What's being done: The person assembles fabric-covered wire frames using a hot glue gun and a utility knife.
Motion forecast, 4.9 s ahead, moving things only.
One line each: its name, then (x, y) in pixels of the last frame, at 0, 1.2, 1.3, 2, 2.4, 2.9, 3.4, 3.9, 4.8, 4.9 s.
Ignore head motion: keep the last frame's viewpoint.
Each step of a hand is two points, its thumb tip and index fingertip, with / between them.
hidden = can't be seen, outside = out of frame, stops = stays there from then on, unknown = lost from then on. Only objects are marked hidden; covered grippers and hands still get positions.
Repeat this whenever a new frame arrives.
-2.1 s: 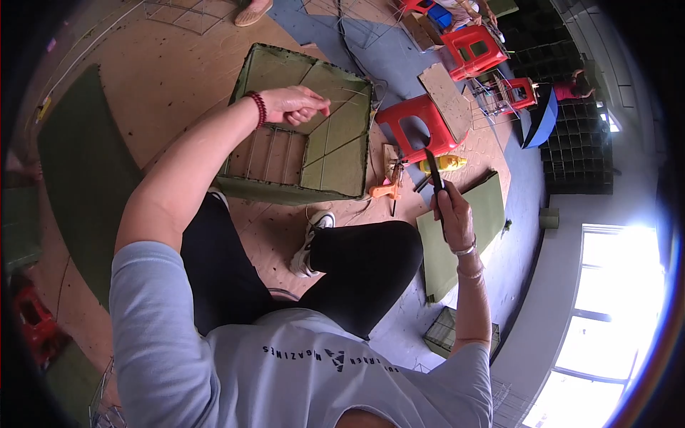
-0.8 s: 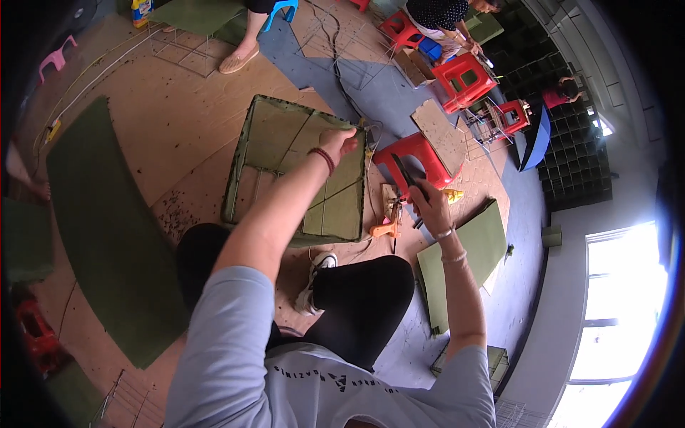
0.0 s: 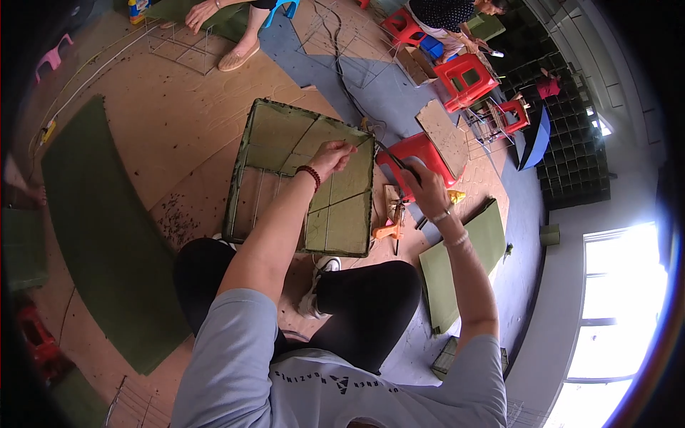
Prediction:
black utility knife: (400, 165) (368, 141) (356, 136) (357, 135) (375, 149) (344, 150) (287, 102) (300, 120) (297, 131) (355, 124)
left hand: (351, 145)/(354, 152) (276, 163)/(275, 166) (278, 169)/(276, 170) (285, 189)/(287, 188) (277, 102)/(280, 109) (290, 147)/(291, 154) (288, 152)/(287, 157) (288, 179)/(291, 181) (317, 203)/(317, 204) (293, 150)/(300, 146)
right hand: (404, 173)/(407, 168) (350, 138)/(361, 139) (346, 135)/(359, 136) (356, 142)/(366, 137) (377, 159)/(379, 173) (346, 157)/(356, 157) (290, 107)/(301, 99) (299, 124)/(311, 112) (299, 140)/(309, 129) (342, 133)/(356, 127)

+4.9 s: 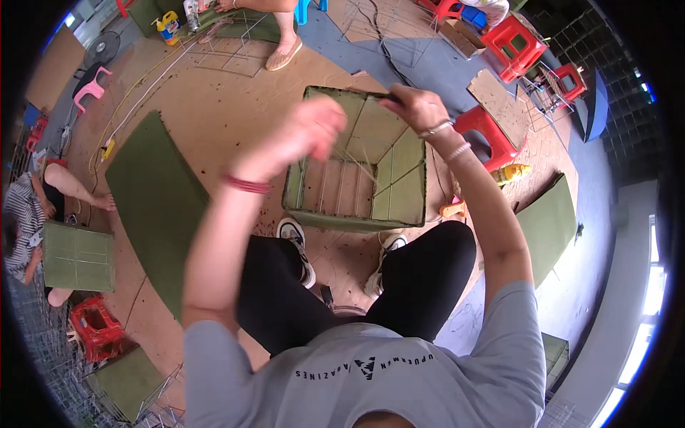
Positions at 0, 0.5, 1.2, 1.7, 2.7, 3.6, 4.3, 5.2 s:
black utility knife: (392, 98) (440, 160) (427, 199) (386, 223) (344, 167) (317, 148) (366, 156) (404, 175)
left hand: (328, 129)/(335, 125) (113, 242)/(110, 229) (347, 209)/(337, 215) (349, 190)/(339, 197) (321, 217)/(322, 220) (346, 227)/(347, 226) (241, 252)/(249, 253) (297, 194)/(296, 197)
right hand: (380, 109)/(394, 101) (437, 167)/(445, 163) (420, 207)/(431, 197) (393, 225)/(402, 218) (352, 175)/(350, 157) (311, 168)/(310, 159) (367, 163)/(374, 148) (402, 181)/(412, 171)

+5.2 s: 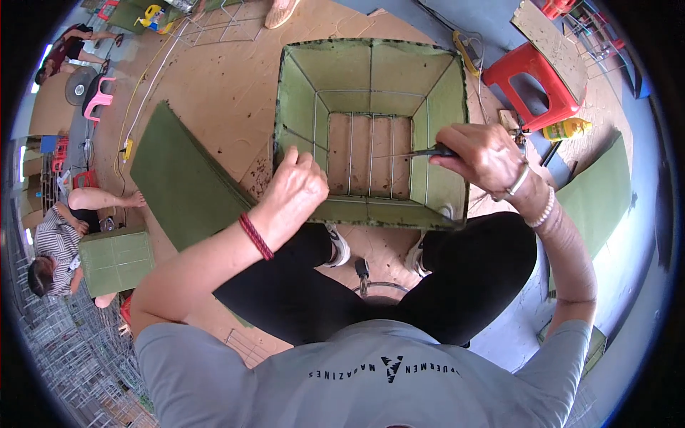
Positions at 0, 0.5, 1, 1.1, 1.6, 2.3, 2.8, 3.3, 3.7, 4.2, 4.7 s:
black utility knife: (439, 151) (330, 122) (331, 101) (336, 102) (364, 195) (337, 203) (350, 204) (411, 150) (476, 172) (588, 231) (549, 246)
left hand: (302, 181)/(302, 184) (301, 190)/(303, 188) (322, 204)/(311, 198) (321, 197)/(311, 192) (308, 180)/(305, 179) (313, 173)/(315, 173) (321, 166)/(319, 167) (141, 122)/(150, 115) (197, 125)/(194, 110) (276, 47)/(265, 50) (416, 222)/(411, 223)
right hand: (436, 161)/(450, 145) (322, 133)/(336, 110) (324, 114)/(336, 93) (333, 112)/(345, 92) (375, 201)/(375, 183) (349, 202)/(350, 195) (363, 205)/(358, 195) (410, 170)/(414, 170) (484, 189)/(451, 160) (597, 234)/(590, 193) (545, 255)/(543, 243)

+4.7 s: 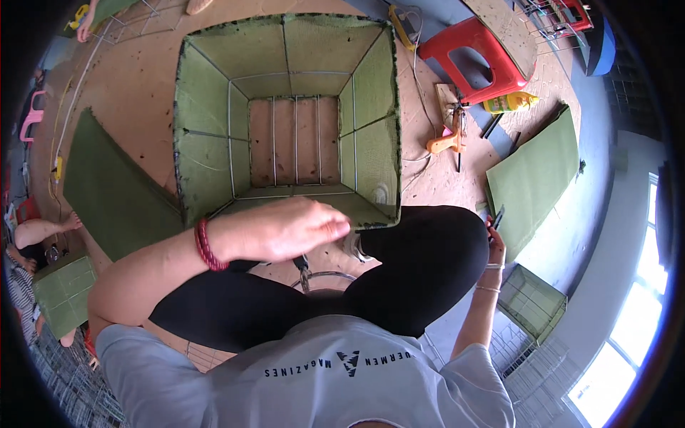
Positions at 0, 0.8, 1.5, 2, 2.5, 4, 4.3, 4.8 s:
green fabric-covered wire basket: (289, 123) (289, 123) (289, 123) (289, 123) (289, 123) (552, 132) (559, 283) (494, 316)
black utility knife: (496, 221) (480, 219) (455, 249) (430, 245) (443, 219) hidden (455, 233) (455, 233)
left hand: (345, 223)/(341, 221) (228, 167)/(235, 146) (105, 135)/(104, 120) (355, 98)/(338, 105) (20, 258)/(39, 249) (505, 52)/(486, 16) (578, 282)/(584, 272) (537, 258)/(547, 247)
right hand: (492, 230)/(489, 218) (467, 229)/(463, 222) (454, 239)/(452, 232) (429, 231)/(428, 231) (443, 205)/(452, 206) (565, 188)/(562, 182) (550, 325)/(550, 319) (495, 356)/(490, 356)

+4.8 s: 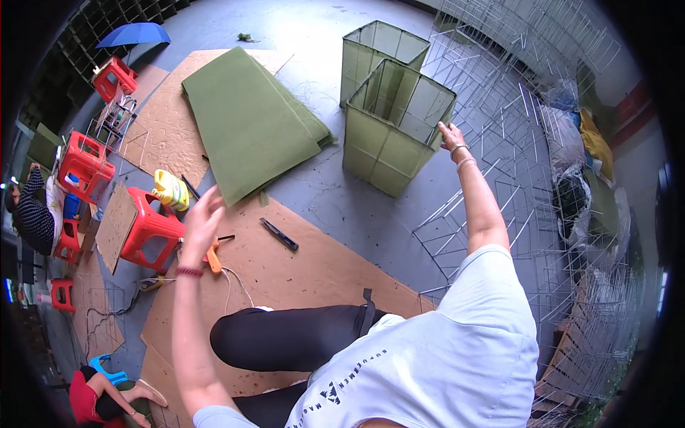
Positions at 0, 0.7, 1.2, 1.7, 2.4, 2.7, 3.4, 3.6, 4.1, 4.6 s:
bare metal wire frame: (466, 238) (466, 238) (466, 238) (466, 238) (466, 238) (476, 227) (469, 244) (463, 252) (295, 239) (149, 373)
left hand: (220, 209)/(214, 189) (184, 398)/(180, 397) (180, 404)/(177, 405) (162, 340)/(154, 339) (278, 243)/(269, 232) (261, 267)/(255, 254) (163, 368)/(160, 362) (192, 366)/(188, 351) (176, 409)/(171, 400) (191, 424)/(189, 420)
right hand: (439, 121)/(445, 122) (358, 140)/(351, 123) (323, 156)/(324, 157) (357, 288)/(349, 272) (445, 216)/(459, 206) (448, 225)/(452, 228) (528, 161)/(529, 161) (527, 147)/(526, 142) outside (136, 368)/(135, 361)

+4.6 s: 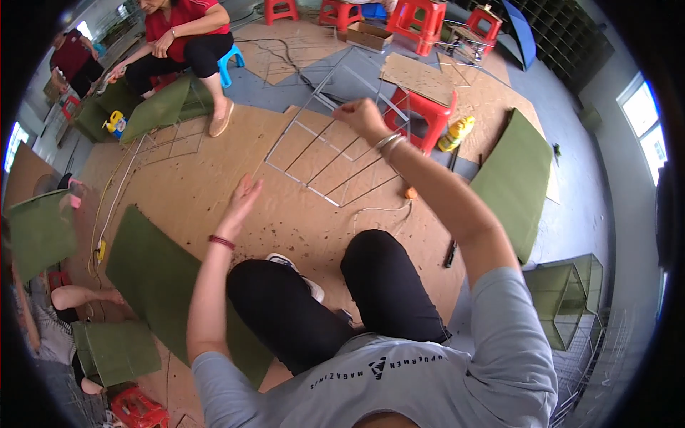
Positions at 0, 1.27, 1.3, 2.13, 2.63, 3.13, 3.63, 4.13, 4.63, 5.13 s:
bare metal wire frame: (340, 134) (317, 175) stops
green fabric sheet: (514, 182) (514, 182) (514, 182) (511, 188) (511, 175) (400, 47) (215, 234) (230, 267) (237, 224) (285, 77)
left hand: (259, 183)/(248, 177) (287, 207)/(281, 191) (287, 209)/(282, 193) (272, 213)/(272, 200) (272, 208)/(270, 196) (240, 151)/(244, 154) (215, 181)/(230, 180) (180, 193)/(199, 188) (203, 162)/(225, 161) (219, 127)/(244, 128)
right hand: (336, 114)/(339, 114) (391, 230)/(392, 226) (399, 238)/(401, 235) (468, 208)/(462, 209) (508, 225)/(509, 227) (304, 98)/(301, 97) (342, 210)/(346, 207) (400, 185)/(393, 182) (393, 176)/(383, 177) (402, 141)/(387, 138)

